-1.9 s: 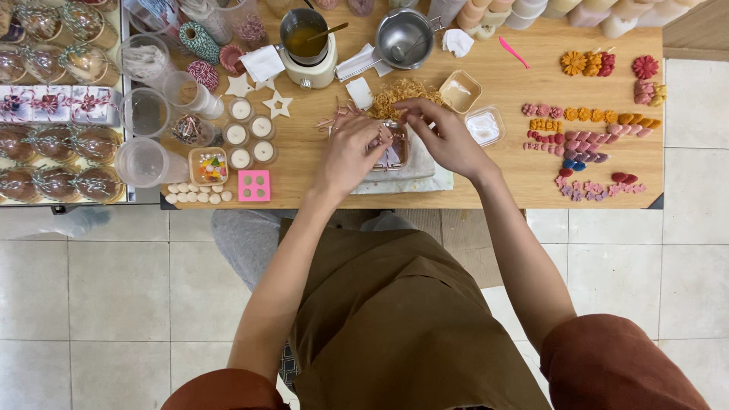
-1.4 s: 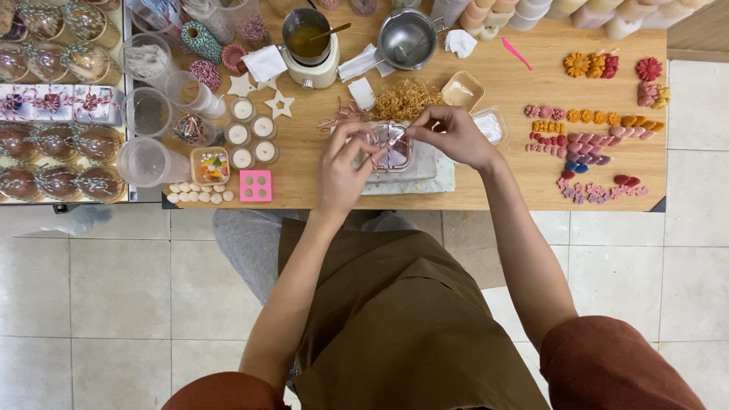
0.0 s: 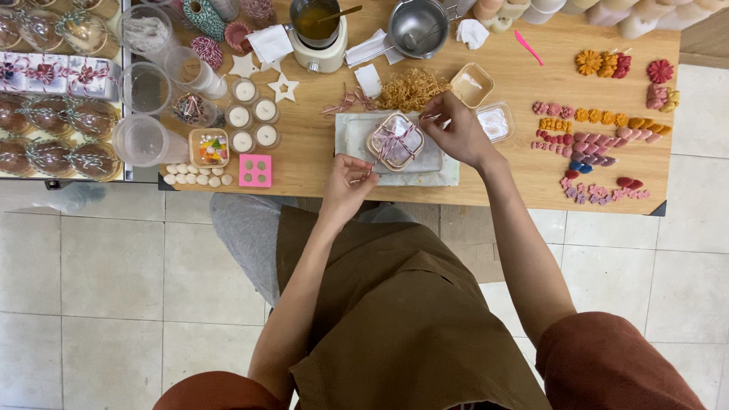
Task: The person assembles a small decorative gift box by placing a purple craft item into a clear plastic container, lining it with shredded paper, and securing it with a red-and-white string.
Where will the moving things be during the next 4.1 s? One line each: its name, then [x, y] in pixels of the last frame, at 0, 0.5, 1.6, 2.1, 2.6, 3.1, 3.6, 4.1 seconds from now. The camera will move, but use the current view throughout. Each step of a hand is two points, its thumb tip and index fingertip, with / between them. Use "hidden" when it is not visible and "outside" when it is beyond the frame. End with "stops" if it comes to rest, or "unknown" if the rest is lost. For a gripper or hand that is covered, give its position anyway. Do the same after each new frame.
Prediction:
left hand: [376, 174]/[363, 164] [384, 163]/[385, 167] [380, 173]/[373, 172] [392, 142]/[390, 144] [391, 134]/[388, 127] [395, 135]/[398, 128] [403, 138]/[401, 132] [401, 142]/[404, 136]
right hand: [426, 122]/[431, 111] [414, 133]/[413, 121] [410, 134]/[410, 132] [408, 133]/[409, 128] [411, 129]/[409, 119] [411, 128]/[416, 124] [410, 130]/[413, 122] [408, 140]/[400, 129]

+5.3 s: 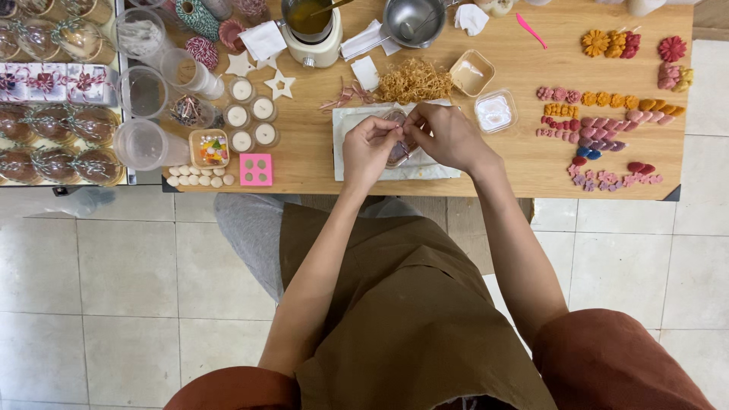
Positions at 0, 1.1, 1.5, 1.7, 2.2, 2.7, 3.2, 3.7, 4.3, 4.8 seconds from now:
clear-lidded gift box with purple item: [395, 139] [395, 139] [395, 139] [395, 139] [395, 139] [395, 139] [395, 139] [395, 136] [385, 147] [218, 155]
red-and-white string: [401, 136] [406, 131] [402, 128] [404, 130] [405, 132] [400, 134] [396, 133] [398, 134] [377, 148] [176, 168]
left hand: [399, 129]/[398, 127] [400, 134]/[397, 130] [395, 130]/[394, 125] [396, 130]/[396, 124] [397, 131]/[398, 127] [385, 145]/[383, 142] [385, 149]/[378, 139] [388, 164]/[359, 118] [389, 176]/[352, 123] [246, 178]/[170, 148]
right hand: [408, 128]/[412, 125] [407, 138]/[406, 128] [411, 128]/[405, 121] [407, 135]/[404, 125] [413, 133]/[415, 126] [423, 131]/[432, 128] [423, 128]/[426, 122] [426, 121]/[424, 100] [414, 136]/[410, 120] [305, 161]/[299, 141]

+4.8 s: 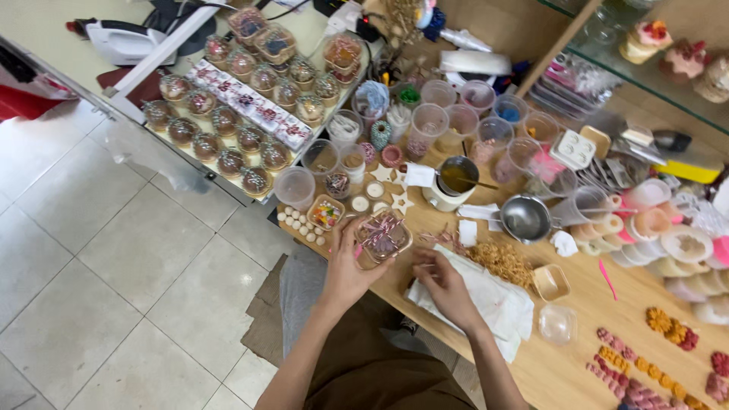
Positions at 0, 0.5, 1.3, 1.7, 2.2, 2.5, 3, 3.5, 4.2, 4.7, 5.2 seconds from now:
clear-lidded gift box with purple item: [383, 236] [296, 134] [269, 24] [268, 29] [273, 28] [259, 17] hidden hidden hidden hidden hidden
red-and-white string: [383, 232] [292, 128] [267, 18] [267, 24] [272, 23] [259, 13] hidden hidden hidden hidden hidden
square kraft paper tray: [550, 282] [550, 282] [550, 282] [550, 282] [550, 282] [550, 282] [550, 282] [539, 280] [483, 292] stops
left hand: [392, 261]/[364, 216] [312, 155]/[268, 123] [282, 40]/[247, 16] [281, 45]/[246, 21] [285, 54]/[229, 15] [317, 108]/[282, 62] [436, 274]/[435, 236] [451, 301]/[449, 265] [456, 313]/[453, 276] [430, 309]/[425, 272] [441, 301]/[439, 264]
right hand: [420, 272]/[420, 256] [397, 275]/[413, 253] [377, 289]/[394, 251] [376, 294]/[394, 254] [377, 298]/[396, 261] [377, 291]/[394, 254] [460, 304]/[460, 288] [524, 295]/[563, 271] [477, 318]/[498, 263] [508, 282]/[530, 261] [523, 273]/[531, 266]

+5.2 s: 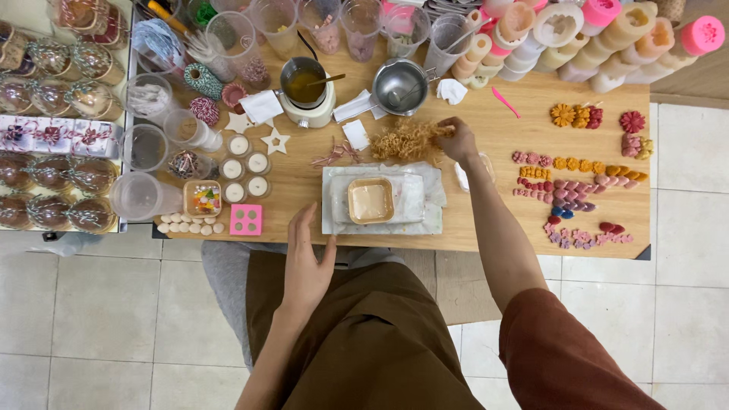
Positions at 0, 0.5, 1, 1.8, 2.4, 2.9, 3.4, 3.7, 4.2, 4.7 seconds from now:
handful of tan shredded paper: [431, 136] [456, 124] [459, 116] [553, 122] [446, 128] [460, 125] [447, 165] [384, 200] [388, 210] [355, 218]
pile of tan shredded paper: [404, 140] [429, 135] [452, 121] [425, 137] stops
left hand: [334, 234]/[314, 201] [406, 187]/[397, 141] [453, 140]/[445, 106] [396, 138]/[396, 133] [364, 149]/[367, 150] [383, 114]/[382, 112] [414, 166]/[426, 152] [370, 182]/[407, 175] [378, 193]/[399, 187] [339, 172]/[349, 206]
right hand: [433, 137]/[438, 125] [460, 119]/[457, 112] [454, 112]/[453, 112] [581, 96]/[571, 99] [439, 122]/[440, 132] [461, 107]/[457, 117] [461, 135]/[448, 118] [388, 204]/[383, 169] [377, 216]/[381, 169] [420, 199]/[426, 165]

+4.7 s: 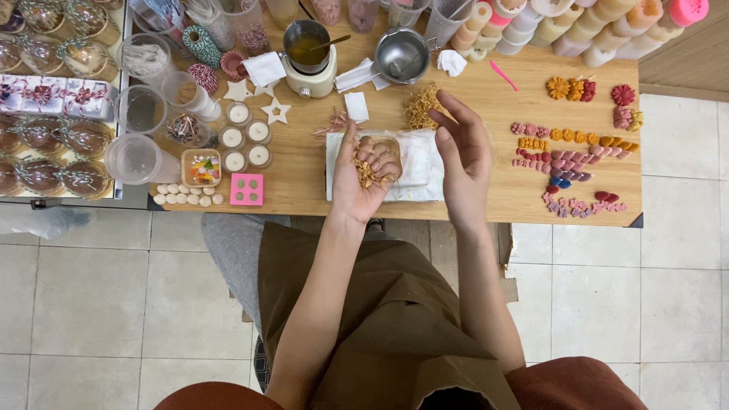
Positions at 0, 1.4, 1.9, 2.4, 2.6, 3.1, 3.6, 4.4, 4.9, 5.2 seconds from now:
handful of tan shredded paper: [366, 171] hidden [416, 177] [421, 181] [412, 179] [415, 179] [418, 179] hidden hidden [416, 191]
left hand: [349, 124]/[360, 157] [391, 144]/[393, 122] [381, 135]/[417, 114] [409, 145]/[430, 127] [403, 140]/[405, 105] [399, 142]/[432, 127] [409, 147]/[433, 130] [405, 150]/[435, 136] [421, 156]/[460, 144] [411, 160]/[440, 150]
right hand: [435, 137]/[440, 102] [404, 159]/[393, 129] [425, 173]/[419, 123] [434, 161]/[417, 120] [420, 178]/[400, 133] [423, 166]/[411, 124] [431, 158]/[453, 103] [412, 168]/[399, 135] [413, 184]/[398, 156] [420, 165]/[404, 134]

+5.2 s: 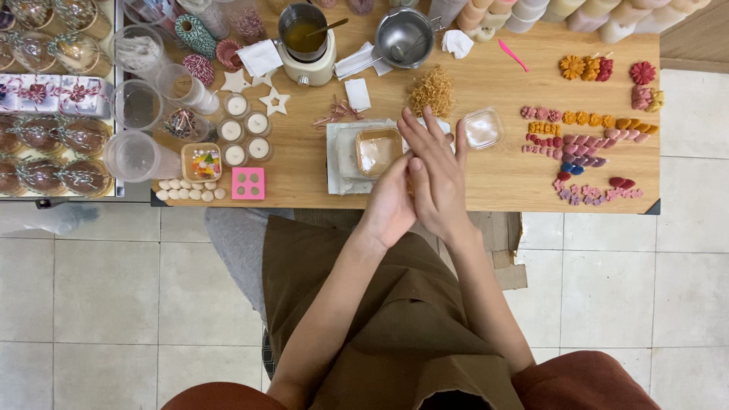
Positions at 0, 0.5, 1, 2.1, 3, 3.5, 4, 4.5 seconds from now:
handful of tan shredded paper: [410, 184] [396, 181] [384, 150] [386, 147] [380, 155] stops
left hand: [406, 151]/[437, 140] [391, 161]/[408, 148] [392, 161]/[384, 145] [382, 150]/[374, 136] [360, 157]/[351, 145] [378, 179]/[369, 158] [385, 186]/[370, 168] [382, 189]/[376, 164]
right hand: [412, 158]/[396, 125] [405, 140]/[388, 124] [397, 162]/[397, 144] [399, 149]/[402, 134] [389, 155]/[389, 138] [396, 159]/[391, 152] [394, 150]/[388, 142] [393, 153]/[385, 141]

